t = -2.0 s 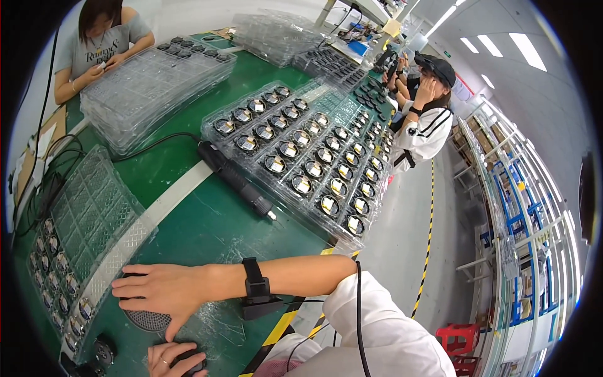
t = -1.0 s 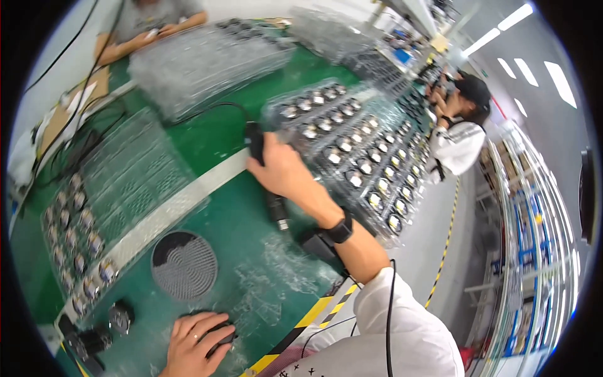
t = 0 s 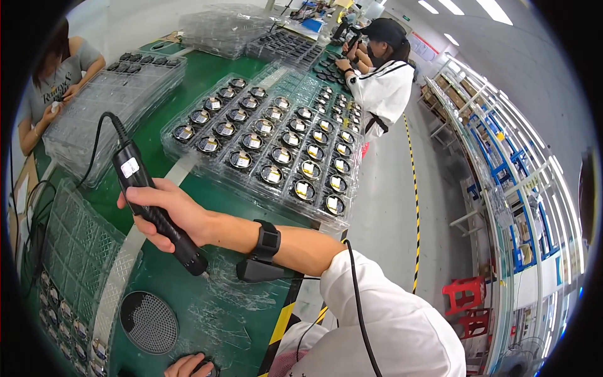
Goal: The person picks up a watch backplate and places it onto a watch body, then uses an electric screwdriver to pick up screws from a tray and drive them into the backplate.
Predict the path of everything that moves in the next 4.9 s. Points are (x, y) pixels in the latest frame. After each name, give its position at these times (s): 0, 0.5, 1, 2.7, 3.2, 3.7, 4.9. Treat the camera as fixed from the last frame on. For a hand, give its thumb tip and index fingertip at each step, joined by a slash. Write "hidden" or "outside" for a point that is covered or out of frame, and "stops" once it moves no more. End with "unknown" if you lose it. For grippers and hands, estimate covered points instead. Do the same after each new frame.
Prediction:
black electric screwdriver: (156, 209) (143, 210) (154, 219) (140, 201) (116, 173) (64, 151) (155, 210)
left hand: outside/(209, 366) outside/(209, 364) (224, 375)/(217, 361) (206, 346)/(188, 327) (144, 276)/(122, 257) (151, 279)/(132, 258) (96, 297)/(92, 269)
right hand: (131, 187)/(122, 208) (131, 248)/(130, 214) (150, 259)/(130, 222) (134, 204)/(127, 186) (127, 176)/(124, 158) (55, 160)/(60, 149) (133, 217)/(142, 209)

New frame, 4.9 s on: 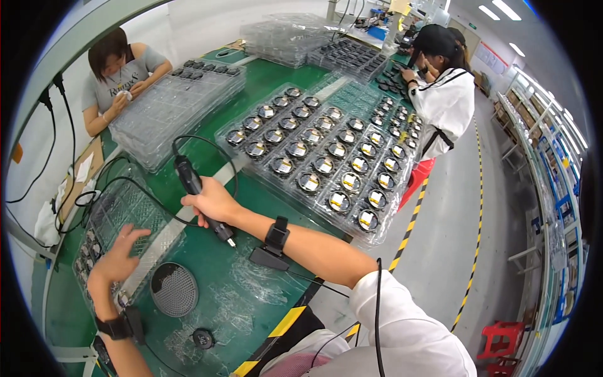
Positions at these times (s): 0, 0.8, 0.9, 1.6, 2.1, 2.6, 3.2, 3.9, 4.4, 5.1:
black electric screwdriver: (204, 200) (194, 208) (210, 205) (217, 199) (216, 201) (216, 200) (218, 198) (222, 198) (227, 191) (228, 191)
black power adapter brick: hidden hidden hidden (99, 206) (103, 202) (105, 203) (97, 194) stops
left hand: (137, 259)/(140, 237) (89, 207)/(83, 216) (98, 200)/(93, 211) (111, 199)/(92, 205) (109, 200)/(92, 207) (109, 207)/(95, 213) (119, 204)/(113, 204) (217, 338)/(183, 300) (209, 327)/(168, 292) (207, 322)/(176, 294)
right hand: (183, 203)/(194, 198) (180, 202)/(190, 198) (184, 202)/(192, 196) (189, 197)/(193, 193) (188, 199)/(193, 195) (188, 197)/(192, 193) (192, 196)/(196, 192) (195, 198)/(199, 194) (198, 195)/(202, 191) (200, 193)/(204, 190)

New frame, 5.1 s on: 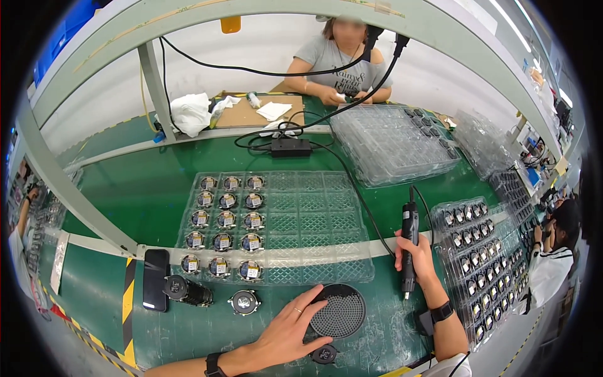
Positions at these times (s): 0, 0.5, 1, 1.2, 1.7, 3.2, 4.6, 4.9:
black electric screwdriver: (409, 248) (415, 240) (410, 262) (400, 261) hidden (401, 252) stops
left hand: (331, 339)/(324, 299) (332, 336)/(328, 300) (324, 335)/(330, 304) (317, 331)/(321, 302) (310, 325)/(311, 292) (322, 350)/(315, 295) (335, 329)/(337, 291) (337, 335)/(336, 294)
right hand: (400, 237)/(397, 234) (407, 230)/(406, 231) (399, 226)/(400, 241) (389, 224)/(385, 231) (411, 277)/(408, 266) (370, 346)/(369, 346) (408, 225)/(406, 220) (408, 230)/(411, 225)

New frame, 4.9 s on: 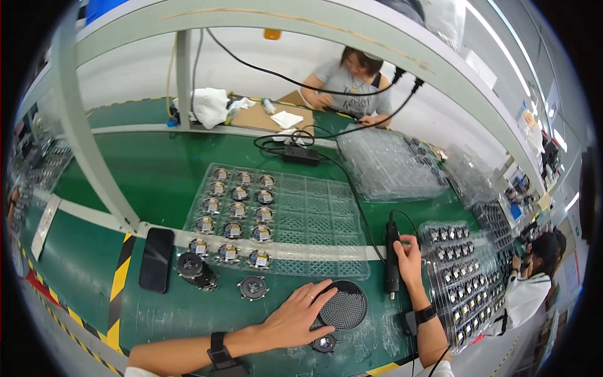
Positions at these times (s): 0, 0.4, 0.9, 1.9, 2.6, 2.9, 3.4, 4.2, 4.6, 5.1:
left hand: (333, 328)/(336, 287) (332, 332)/(333, 292) (336, 327)/(337, 286) (330, 323)/(331, 286) (328, 328)/(316, 313) (328, 329)/(315, 313) (330, 331)/(309, 309) (323, 318)/(301, 303) (316, 315)/(297, 287) (321, 314)/(303, 267)
right hand: (397, 241)/(400, 238) (389, 248)/(398, 239) (403, 245)/(426, 227) (382, 259)/(401, 241) (383, 259)/(402, 241) (382, 261)/(400, 242) (383, 260)/(401, 240) (386, 259)/(403, 240) (385, 261)/(402, 241) (387, 262)/(397, 236)

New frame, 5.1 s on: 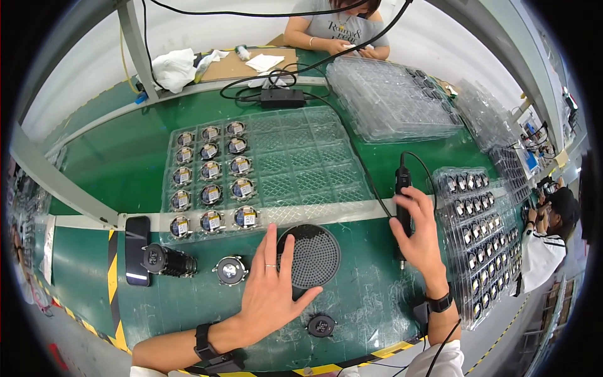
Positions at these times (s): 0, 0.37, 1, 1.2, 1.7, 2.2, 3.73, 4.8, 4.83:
right hand: (393, 221)/(403, 189) (368, 251)/(362, 221) (368, 246)/(362, 225) (385, 225)/(387, 207) (397, 207)/(411, 196) (393, 210)/(409, 199) (395, 209)/(409, 195) stops

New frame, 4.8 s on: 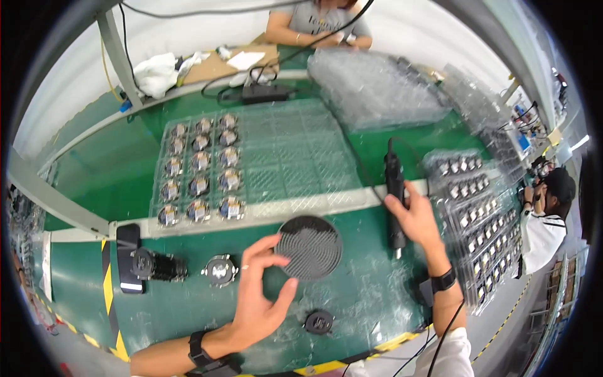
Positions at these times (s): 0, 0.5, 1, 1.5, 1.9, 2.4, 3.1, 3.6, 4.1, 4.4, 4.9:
left hand: (294, 282)/(284, 261) (324, 329)/(318, 312) (326, 333)/(336, 310) (325, 335)/(334, 313) (328, 333)/(335, 310) (331, 328)/(336, 314) (334, 330)/(338, 318) (331, 332)/(335, 322) (331, 331)/(334, 322) (330, 336)/(332, 329) (330, 347)/(342, 334)
right hand: (388, 196)/(407, 177) (389, 197)/(402, 182) (389, 197)/(400, 181) (390, 198)/(401, 180) (406, 185)/(399, 185) (406, 183)/(399, 175) (409, 182)/(405, 174) (408, 183)/(403, 174) (407, 183)/(405, 176) (404, 189)/(401, 182) (403, 186)/(400, 179)

